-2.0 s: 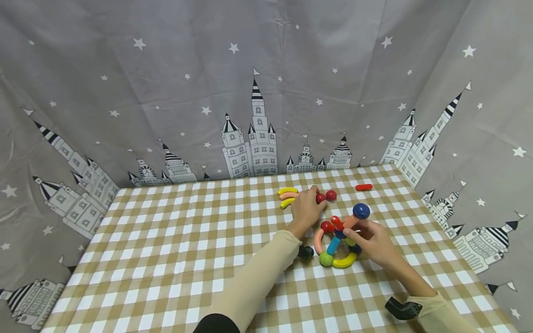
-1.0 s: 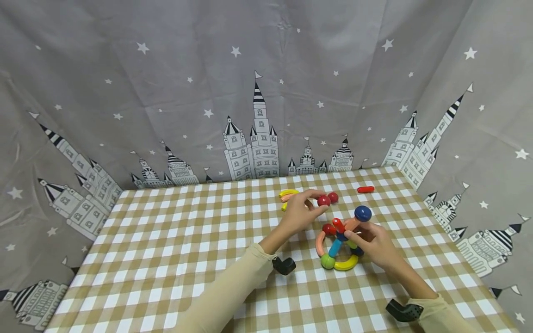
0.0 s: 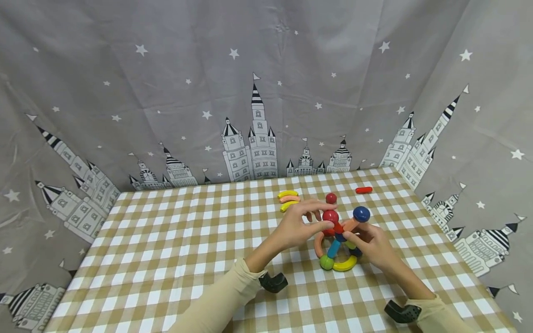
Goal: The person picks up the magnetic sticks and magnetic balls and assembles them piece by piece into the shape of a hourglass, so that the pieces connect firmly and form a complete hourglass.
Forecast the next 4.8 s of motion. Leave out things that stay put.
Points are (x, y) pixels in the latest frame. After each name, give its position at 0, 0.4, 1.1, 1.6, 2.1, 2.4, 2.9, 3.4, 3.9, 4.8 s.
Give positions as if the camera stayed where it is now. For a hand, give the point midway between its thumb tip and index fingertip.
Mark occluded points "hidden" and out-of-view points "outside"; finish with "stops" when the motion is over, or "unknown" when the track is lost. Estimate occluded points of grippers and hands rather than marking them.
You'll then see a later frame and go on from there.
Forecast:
multicolored magnetic stick-and-ball structure: (340, 242) (337, 242) (329, 238) stops
left hand: (324, 216) (326, 219) (315, 219) (315, 219) (320, 217) (316, 216) (315, 216) (312, 217) (324, 217) (324, 213)
right hand: (331, 228) (328, 226) (319, 222) (318, 219) (318, 219) (317, 220) (316, 221) (317, 220) (319, 213) (318, 220)

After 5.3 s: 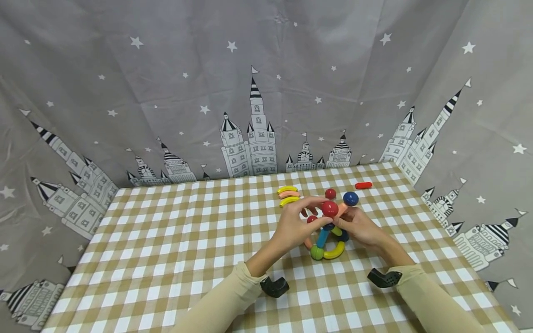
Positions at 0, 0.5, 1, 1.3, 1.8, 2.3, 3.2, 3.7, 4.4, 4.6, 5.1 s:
yellow curved magnetic stick: (289, 200) (289, 200) (289, 200) (290, 199) (292, 200) (293, 202) (325, 188) (329, 188) (330, 196) stops
left hand: (319, 210) (311, 210) (278, 200) (282, 200) (282, 198) (284, 201) (315, 188) (320, 190) (321, 195) stops

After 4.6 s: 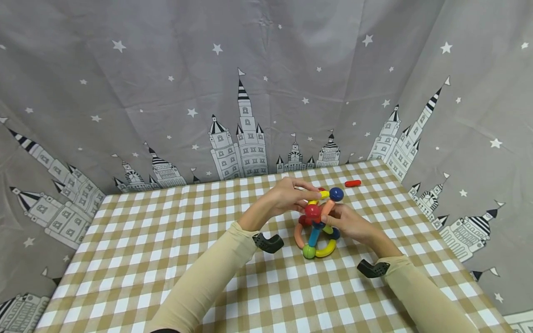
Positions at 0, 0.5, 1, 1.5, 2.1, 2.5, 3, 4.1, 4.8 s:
red magnetic ball: (313, 212) (313, 212) (310, 213) (307, 214) (303, 215) stops
yellow curved magnetic stick: (319, 196) (318, 197) (314, 196) (310, 197) (306, 198) stops
left hand: (310, 195) (309, 194) (304, 192) (299, 194) (294, 195) stops
right hand: (306, 214) (306, 213) (308, 215) (308, 215) (308, 216) (321, 200) (340, 181) (339, 185) (338, 189)

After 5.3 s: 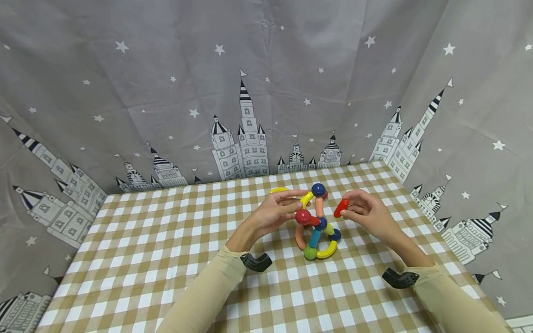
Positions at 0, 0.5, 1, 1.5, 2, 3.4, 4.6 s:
red magnetic ball: (325, 195) (325, 195) (325, 195) (325, 195) (325, 195) (323, 194) (339, 195)
short red magnetic stick: (341, 207) (333, 214) stops
right hand: (332, 206) (324, 213) (322, 211) (324, 211) (325, 200) (312, 194) (328, 195)

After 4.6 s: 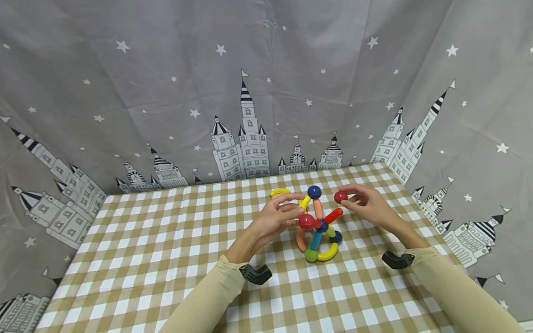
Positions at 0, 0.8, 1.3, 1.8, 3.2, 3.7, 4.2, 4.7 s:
multicolored magnetic stick-and-ball structure: (318, 229) (317, 230) (318, 230) (318, 230) (318, 229) (318, 229) (317, 228) (304, 228)
red magnetic ball: (306, 221) (306, 222) (306, 221) (306, 221) (305, 222) (306, 222) (304, 222) (289, 222)
red magnetic ball: (341, 197) (346, 205) (337, 206) (331, 204) (331, 205) (330, 205) (328, 204) (312, 203)
yellow curved magnetic stick: (304, 203) (304, 202) (304, 202) (303, 203) (303, 203) (303, 203) (300, 204) (286, 203)
short red magnetic stick: (333, 216) (333, 216) (329, 216) (326, 216) (325, 216) (325, 217) (324, 216) (309, 215)
left hand: (293, 204) (293, 203) (293, 203) (293, 203) (292, 203) (292, 204) (289, 204) (275, 204)
right hand: (330, 196) (336, 205) (328, 207) (321, 205) (315, 226) (313, 227) (310, 226) (296, 225)

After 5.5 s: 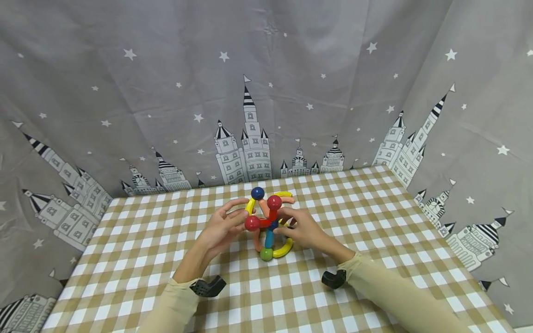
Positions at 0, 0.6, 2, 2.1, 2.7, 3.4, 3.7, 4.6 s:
multicolored magnetic stick-and-ball structure: (270, 228) (260, 227) stops
red magnetic ball: (252, 223) (241, 222) stops
yellow curved magnetic stick: (250, 205) (240, 206) stops
pink curved magnetic stick: (286, 200) (286, 200) (283, 199) (283, 199) (291, 203) (294, 201) (290, 198) (265, 175)
left hand: (239, 205) (228, 206) stops
right hand: (263, 224) (253, 224) (276, 196) (275, 197) (279, 204) (280, 202) (278, 200) (253, 178)

